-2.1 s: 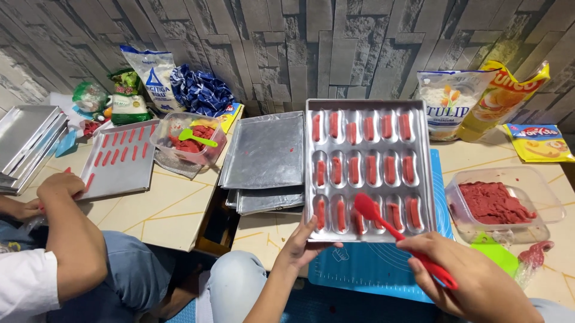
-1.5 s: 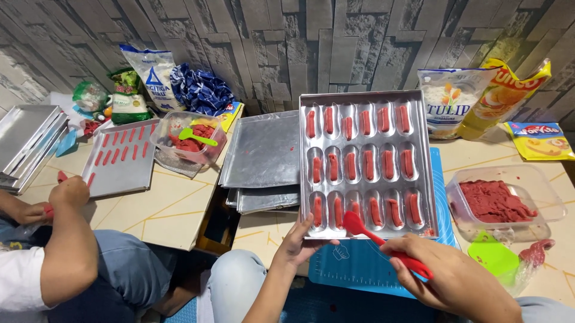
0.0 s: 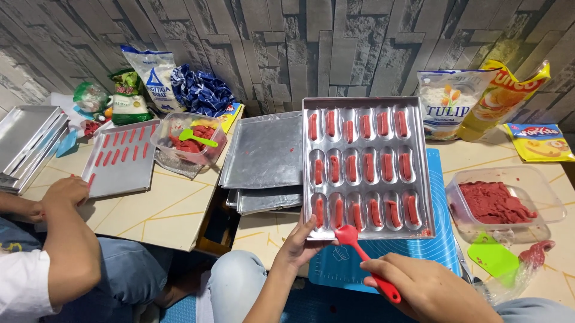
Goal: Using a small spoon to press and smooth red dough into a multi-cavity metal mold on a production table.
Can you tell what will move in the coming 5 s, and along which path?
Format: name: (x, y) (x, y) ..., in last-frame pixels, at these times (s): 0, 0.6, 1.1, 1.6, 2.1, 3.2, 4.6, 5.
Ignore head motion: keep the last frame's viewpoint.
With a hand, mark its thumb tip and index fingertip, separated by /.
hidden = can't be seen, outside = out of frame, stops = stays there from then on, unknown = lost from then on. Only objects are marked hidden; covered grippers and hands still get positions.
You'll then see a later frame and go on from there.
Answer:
small red silicone spoon: (366, 258) (384, 239) (380, 238) (402, 224) (392, 232) (395, 245) (387, 246) (406, 241)
right hand: (373, 291)/(364, 266) (390, 269)/(382, 246) (391, 263)/(379, 245) (411, 252)/(400, 229) (407, 261)/(388, 238) (404, 266)/(400, 259) (397, 266)/(390, 257) (416, 261)/(405, 251)

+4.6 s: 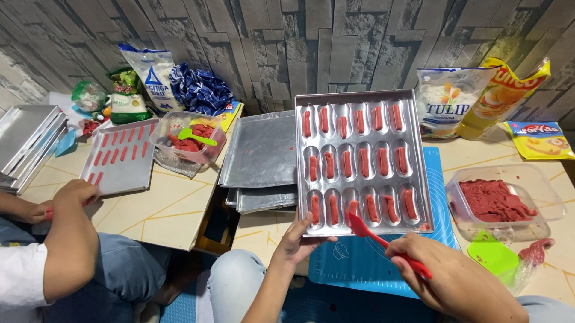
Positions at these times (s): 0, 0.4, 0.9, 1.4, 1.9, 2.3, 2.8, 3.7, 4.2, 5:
metal multi-cavity mold tray with red dough: (361, 161) (362, 162) (367, 173) (360, 169) (360, 168) (363, 166) stops
small red silicone spoon: (386, 245) (405, 240) (395, 230) (407, 244) (410, 239) (397, 243) (393, 244) (390, 244) (394, 244) (400, 242)
right hand: (396, 265)/(389, 256) (416, 260)/(405, 249) (404, 242)/(398, 237) (420, 265)/(411, 248) (420, 268)/(409, 252) (407, 270)/(399, 252) (403, 269)/(392, 250) (401, 269)/(391, 252) (398, 268)/(397, 260) (411, 267)/(403, 256)

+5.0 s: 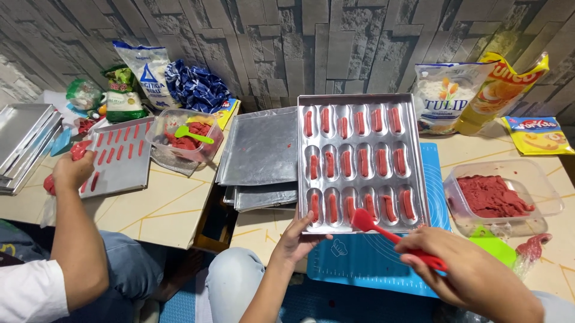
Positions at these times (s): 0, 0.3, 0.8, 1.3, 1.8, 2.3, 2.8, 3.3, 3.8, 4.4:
metal multi-cavity mold tray with red dough: (361, 161) (359, 161) (357, 160) (355, 158) (349, 152) (346, 149) (337, 162) (360, 177) (369, 234) (369, 301)
small red silicone spoon: (397, 240) (424, 222) (420, 227) (427, 226) (423, 211) (417, 205) (401, 231) (452, 204) (458, 208) (440, 276)
left hand: (315, 216)/(318, 195) (313, 215)/(318, 197) (312, 214)/(317, 197) (308, 210)/(317, 197) (307, 207)/(313, 194) (304, 205)/(310, 194) (293, 215)/(305, 212) (301, 218)/(314, 215) (27, 164)/(63, 157) unknown
right hand: (409, 265)/(400, 253) (434, 241)/(425, 234) (433, 238)/(422, 235) (443, 233)/(430, 232) (441, 220)/(427, 218) (438, 218)/(423, 215) (408, 245)/(404, 240) (491, 231)/(469, 225) (436, 241)/(460, 242) (428, 310)/(440, 307)

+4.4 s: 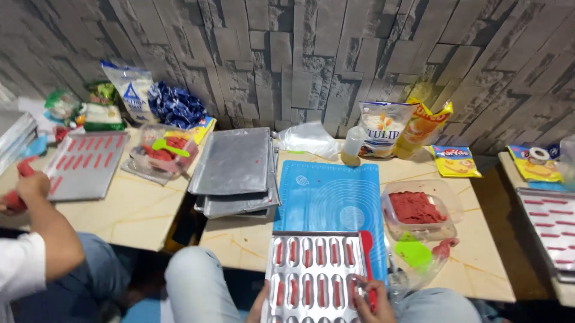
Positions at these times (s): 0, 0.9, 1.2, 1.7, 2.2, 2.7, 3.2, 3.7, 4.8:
metal multi-cavity mold tray with red dough: (316, 290) (321, 248) (321, 244) stops
small red silicone spoon: (369, 268) (362, 227) (360, 223) (330, 238) (319, 249) (318, 249) (318, 245) (320, 242) (317, 239)
right hand: (359, 295)/(367, 292) (349, 244)/(354, 241) (346, 239)/(351, 236) (328, 252)/(324, 246) (317, 266)/(312, 257) (316, 267)/(311, 258) (316, 260)/(312, 254) (319, 259)/(315, 253) (313, 260)/(310, 248)

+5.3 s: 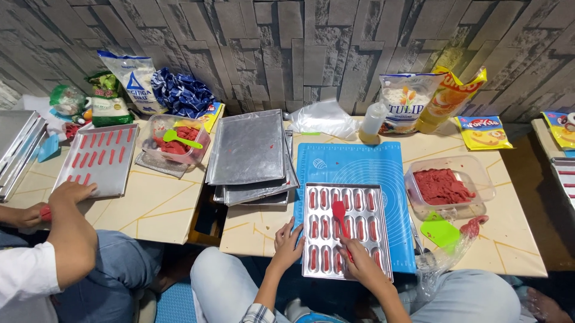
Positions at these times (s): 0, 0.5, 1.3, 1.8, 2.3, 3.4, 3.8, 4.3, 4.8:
metal multi-cavity mold tray with red dough: (346, 228) (345, 228) (346, 231) (345, 234) (346, 234) (347, 241) (346, 241) (347, 237) (342, 208)
small red silicone spoon: (344, 230) (345, 225) (385, 259) (382, 283) (376, 278) (385, 290) (375, 286) (378, 274) (394, 234)
left hand: (305, 239)/(304, 225) (306, 239)/(303, 225) (301, 243)/(303, 228) (303, 247)/(302, 231) (301, 249)/(304, 233) (314, 262)/(309, 242) (329, 289)/(319, 245) (347, 292)/(354, 254) (342, 252)/(348, 220)
right hand: (341, 252)/(339, 238) (341, 246)/(342, 228) (393, 265)/(389, 261) (390, 285)/(386, 281) (383, 276)/(383, 273) (389, 293)/(390, 289) (381, 291)/(377, 287) (386, 277)/(381, 272) (404, 239)/(399, 238)

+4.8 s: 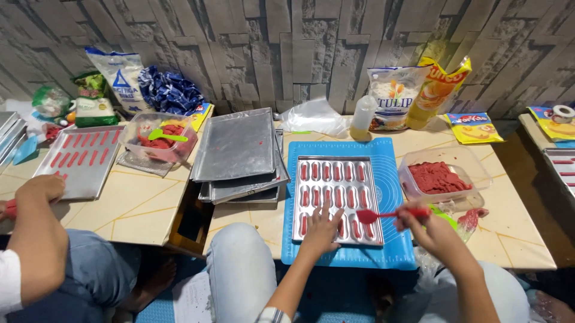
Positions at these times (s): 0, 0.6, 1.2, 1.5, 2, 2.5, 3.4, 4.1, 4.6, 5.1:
metal multi-cavity mold tray with red dough: (335, 197) (337, 182) (336, 180) (336, 183) stops
small red silicone spoon: (392, 214) (367, 155) (352, 154) (347, 156) (344, 157) (358, 159) (379, 191) (380, 186) (380, 190) (380, 194)
left hand: (337, 245)/(342, 210) (310, 211)/(313, 186) (301, 216)/(304, 188) (298, 219)/(295, 194) (292, 213)/(294, 193) (289, 215)/(291, 198) (291, 214)/(292, 197) (291, 217)/(292, 198) stops
right hand: (403, 217)/(397, 219) (367, 157)/(364, 155) (353, 160)/(351, 157) (349, 162)/(347, 160) (346, 164)/(345, 162) (359, 162)/(361, 158) (388, 187)/(385, 185) (387, 182)/(386, 180) (382, 185)/(381, 184) (383, 186)/(382, 189)

